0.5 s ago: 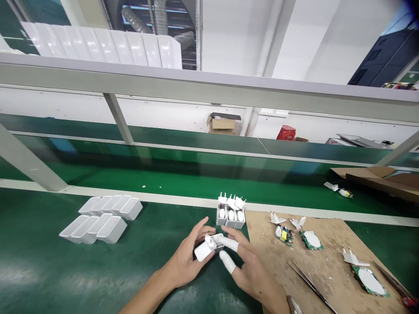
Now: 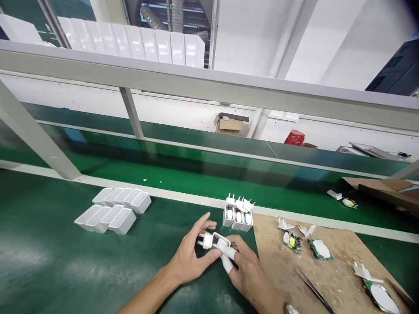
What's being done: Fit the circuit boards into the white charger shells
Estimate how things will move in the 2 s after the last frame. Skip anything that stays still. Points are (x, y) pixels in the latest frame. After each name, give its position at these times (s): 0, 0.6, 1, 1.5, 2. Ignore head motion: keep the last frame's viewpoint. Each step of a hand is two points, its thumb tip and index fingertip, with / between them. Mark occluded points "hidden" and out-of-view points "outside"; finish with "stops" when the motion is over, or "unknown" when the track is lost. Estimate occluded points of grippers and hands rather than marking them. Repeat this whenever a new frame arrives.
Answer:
white charger shell: (221, 243) (221, 242) (222, 251) (219, 242) (208, 220)
circuit board with plug: (221, 242) (220, 242) (216, 234) (211, 225) (208, 218)
left hand: (215, 251)/(209, 217) (212, 247)/(215, 241) (222, 264)/(212, 227) (215, 250)/(213, 223) (210, 226)/(209, 212)
right hand: (229, 257)/(216, 249) (226, 256)/(217, 244) (230, 245)/(219, 246) (229, 248)/(225, 234) (254, 232)/(258, 218)

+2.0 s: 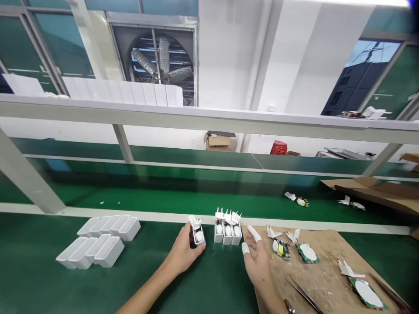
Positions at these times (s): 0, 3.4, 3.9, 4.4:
white charger shell: (198, 235) (143, 177) stops
white charger shell: (130, 228) hidden hidden (209, 245)
circuit board with plug: (355, 205) (355, 205) (355, 205) (269, 198)
circuit board with plug: (302, 201) (269, 232) (271, 248) (271, 248)
right hand: (245, 243)/(248, 228) (268, 237)/(265, 226) (297, 198)/(300, 195) (271, 199)/(270, 193)

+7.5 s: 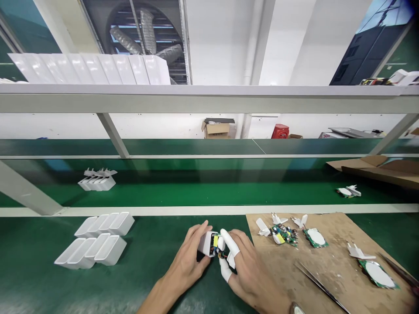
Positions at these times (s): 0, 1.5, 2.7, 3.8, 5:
white charger shell: (208, 243) (219, 247) (217, 247) (228, 224) (228, 224)
circuit board with plug: (219, 244) (217, 245) hidden (228, 218) (228, 218)
white charger shell: (111, 249) (111, 249) (111, 249) (111, 249) (200, 255)
circuit board with plug: (279, 236) (279, 236) (279, 236) (275, 235) (229, 277)
left hand: (203, 251)/(207, 223) (209, 251)/(204, 226) (219, 261)/(205, 232) (192, 239)/(190, 217) (202, 276)/(205, 251)
right hand: (232, 259)/(222, 231) (223, 257)/(212, 244) (222, 246)/(211, 251) (280, 238)/(272, 228) (248, 279)/(222, 250)

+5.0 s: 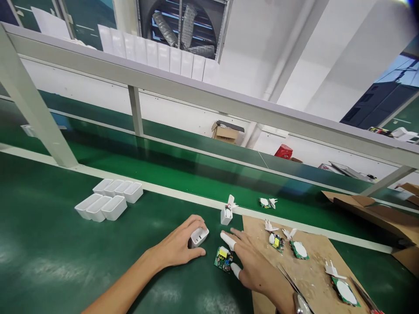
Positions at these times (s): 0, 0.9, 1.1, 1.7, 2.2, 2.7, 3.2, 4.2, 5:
white charger shell: (199, 235) (194, 225) (201, 231) (206, 234) stops
circuit board with plug: (224, 258) (225, 233) (222, 231) (220, 233) stops
left hand: (201, 252)/(206, 232) (193, 239)/(200, 210) (199, 241)/(205, 210) (201, 239)/(211, 211) stops
right hand: (238, 265)/(221, 235) (234, 245)/(229, 226) (233, 244)/(232, 224) (228, 250)/(231, 224) (227, 250)/(227, 225) (226, 247)/(225, 224) (226, 246)/(228, 221) (226, 249)/(225, 228) (226, 247)/(225, 225)

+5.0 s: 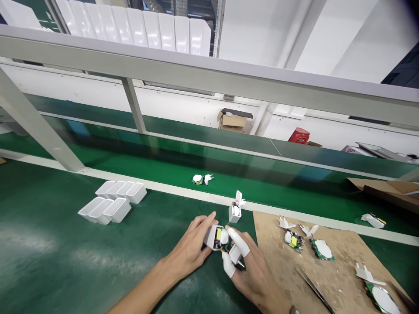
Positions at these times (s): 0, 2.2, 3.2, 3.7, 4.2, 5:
white charger shell: (211, 237) (230, 246) (213, 238) (214, 236) (218, 244) (226, 212)
circuit board with plug: (222, 238) hidden (213, 235) (212, 232) (219, 221) (227, 206)
right hand: (233, 252)/(230, 230) (244, 284)/(246, 255) (221, 247)/(211, 234) (219, 245)/(211, 231) (223, 239)/(212, 243) (240, 231)/(244, 212)

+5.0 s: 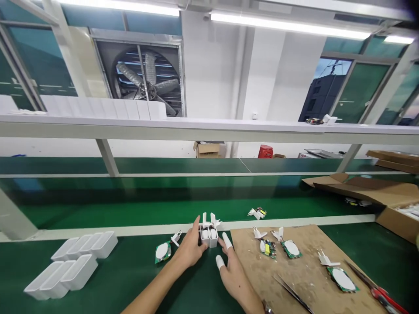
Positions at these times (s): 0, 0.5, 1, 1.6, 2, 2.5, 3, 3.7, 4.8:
white charger shell: (105, 244) (105, 244) (100, 245) (175, 267) (178, 248) (182, 259) (182, 266) (191, 265) (192, 265)
circuit board with plug: (162, 252) (172, 259) (203, 274) (203, 274) (203, 274) (209, 274) (211, 275) (205, 270) (205, 268)
circuit board with plug: (259, 213) (259, 213) (244, 215) (252, 222) (264, 269) stops
left hand: (203, 243)/(201, 216) (172, 263)/(174, 238) (107, 242)/(106, 244) (176, 258)/(171, 268) (182, 249)/(175, 257) (183, 270)/(184, 252) (184, 284)/(181, 241) (190, 272)/(190, 241) (191, 273)/(192, 242)
right hand: (220, 255)/(221, 235) (232, 240)/(234, 222) (244, 218)/(245, 215) (255, 223)/(254, 223) (256, 278)/(247, 259) (212, 267)/(207, 261) (220, 280)/(210, 258) (214, 280)/(209, 249) (215, 279)/(207, 248)

